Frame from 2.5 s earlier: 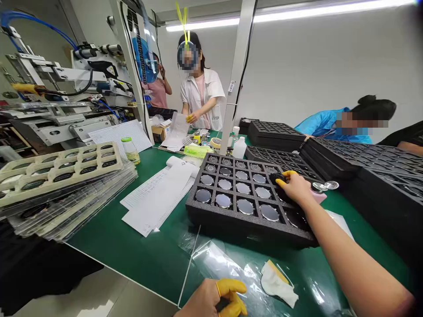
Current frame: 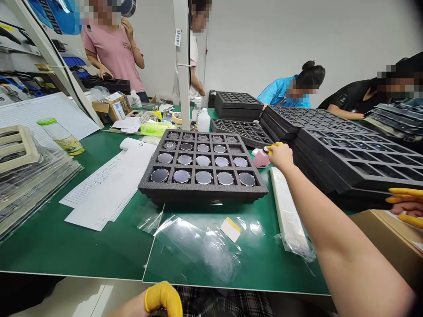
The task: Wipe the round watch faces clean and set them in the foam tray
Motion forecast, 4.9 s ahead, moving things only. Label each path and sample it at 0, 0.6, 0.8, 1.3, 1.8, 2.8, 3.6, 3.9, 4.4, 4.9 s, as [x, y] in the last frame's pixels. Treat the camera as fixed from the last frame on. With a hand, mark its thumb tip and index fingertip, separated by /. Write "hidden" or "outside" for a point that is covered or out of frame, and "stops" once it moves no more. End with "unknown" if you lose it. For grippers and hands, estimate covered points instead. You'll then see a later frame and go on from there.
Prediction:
round black watch face: [182, 311] [184, 294] [197, 274] [194, 279] [194, 286] [197, 287] [194, 269] [194, 264] [173, 247] [179, 258]
small white wiping cloth: [266, 149] [262, 150] [217, 233] [198, 284] [187, 302] [194, 292] [204, 282] [196, 297] [212, 232] [202, 221]
right hand: [264, 152]/[269, 149] [265, 158]/[260, 152] [234, 232]/[214, 226] [213, 294]/[196, 291] [204, 307]/[184, 309] [213, 299]/[192, 300] [217, 287]/[199, 281] [211, 299]/[191, 294] [213, 258]/[207, 235] [203, 272]/[197, 242]

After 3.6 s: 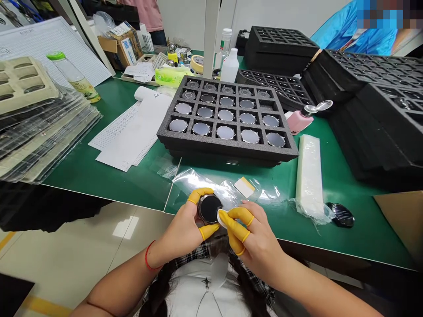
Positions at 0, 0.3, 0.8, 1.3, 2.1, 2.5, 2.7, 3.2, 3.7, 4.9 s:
round black watch face: [210, 209] [210, 205] [192, 189] [197, 198] [195, 194] [208, 211] [211, 215] stops
small white wiping cloth: [221, 217] [214, 225] [230, 182] [221, 171] stops
round clear protective film: hidden hidden hidden hidden [213, 218] [221, 212] [214, 215] stops
left hand: [221, 224]/[214, 196] [218, 223]/[211, 192] [208, 200]/[190, 175] [212, 211]/[198, 183] [211, 203]/[199, 183] [221, 227]/[215, 199] [224, 228]/[219, 200] [220, 230]/[219, 201] stops
right hand: [231, 224]/[216, 216] [225, 230]/[209, 223] [229, 203]/[225, 185] [217, 212]/[214, 190] [229, 217]/[219, 220] [230, 207]/[237, 216] [222, 205]/[226, 215] [218, 211]/[223, 215] [218, 212]/[221, 212] [218, 209]/[223, 215]

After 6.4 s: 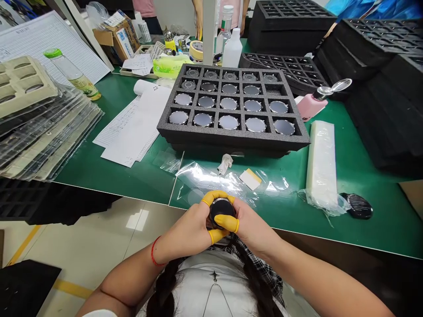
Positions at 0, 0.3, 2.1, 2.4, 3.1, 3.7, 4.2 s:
round black watch face: [222, 213] [220, 210] [274, 90] stops
round black watch face: [270, 77] [270, 77] [270, 77] [270, 77] [273, 77] [207, 195] [213, 217]
left hand: [229, 231]/[232, 202] [225, 227]/[228, 198] [194, 174]/[198, 178] [196, 181]/[195, 185] unknown
right hand: [216, 223]/[213, 212] [208, 211]/[210, 206] unknown

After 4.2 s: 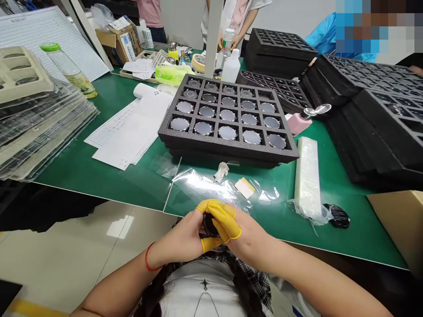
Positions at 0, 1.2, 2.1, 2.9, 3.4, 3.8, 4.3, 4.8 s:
round black watch face: [210, 225] [212, 223] [201, 216] [208, 220] [212, 219] [214, 217] [211, 212] [212, 211]
small white wiping cloth: [221, 172] [221, 172] [207, 205] [205, 220] [225, 227] [230, 205] [219, 216] [227, 225]
left hand: [228, 242]/[228, 218] [222, 236]/[226, 215] [213, 229]/[206, 202] [220, 239]/[220, 208] [223, 237]/[219, 206] [225, 233]/[220, 204] [223, 226]/[216, 199] [223, 228]/[215, 197]
right hand: [217, 222]/[204, 225] [224, 217]/[209, 213] [217, 202]/[203, 200] [219, 227]/[202, 224] [235, 230]/[222, 233] [243, 209]/[229, 207] [232, 222]/[217, 219] [237, 228]/[221, 225]

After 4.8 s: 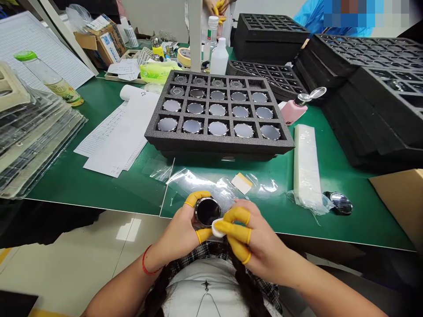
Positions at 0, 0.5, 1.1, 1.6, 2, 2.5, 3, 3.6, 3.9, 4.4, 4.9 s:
round black watch face: [208, 211] [209, 213] [206, 209] [211, 214] [213, 212] [197, 199] [203, 209] [201, 206] [196, 201] [213, 221] [212, 221]
small white wiping cloth: [217, 228] [216, 206] [210, 231] [222, 209] [228, 224] [227, 205] [229, 201] stops
round clear protective film: hidden hidden hidden hidden hidden hidden [221, 228] [217, 224] [232, 241] [214, 220] [212, 220]
left hand: [219, 229]/[209, 197] [219, 227]/[212, 200] [216, 224]/[205, 194] [220, 225]/[213, 199] [224, 224]/[213, 195] [214, 211]/[196, 185] [218, 225]/[204, 193] [217, 218]/[205, 195] [213, 213]/[201, 191] [224, 232]/[219, 205] [223, 233]/[220, 205]
right hand: [232, 228]/[214, 227] [224, 212]/[213, 208] [224, 236]/[208, 232] [231, 214]/[217, 210] [239, 228]/[224, 224] [227, 223]/[222, 201] [228, 217]/[221, 198] [229, 219]/[222, 223] [246, 228]/[245, 236] [221, 209]/[224, 216] [220, 209]/[224, 216]

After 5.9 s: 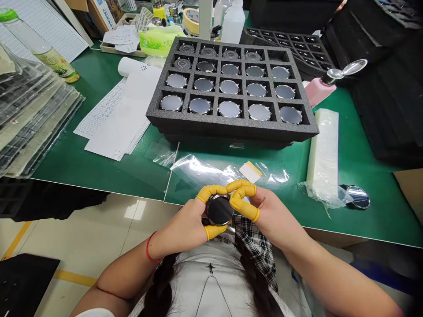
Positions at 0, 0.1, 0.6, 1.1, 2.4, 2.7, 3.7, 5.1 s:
round black watch face: [219, 210] [219, 210] [221, 210] [222, 209] hidden hidden [279, 52] [279, 52]
round black watch face: [252, 55] [252, 55] [252, 55] [252, 55] [252, 49] [243, 18] [221, 239] [206, 241]
left hand: [230, 224]/[226, 193] [229, 224]/[226, 193] [230, 226]/[227, 193] [232, 226]/[229, 193] [211, 194]/[217, 180] [205, 183]/[211, 169] [235, 277]/[239, 257] [200, 315]/[222, 263]
right hand: [228, 199]/[230, 205] [229, 199]/[231, 205] [217, 215]/[214, 196] [228, 188]/[234, 210] [251, 48]/[257, 44] [251, 46]/[253, 32] [228, 236]/[211, 242] [209, 260]/[208, 270]

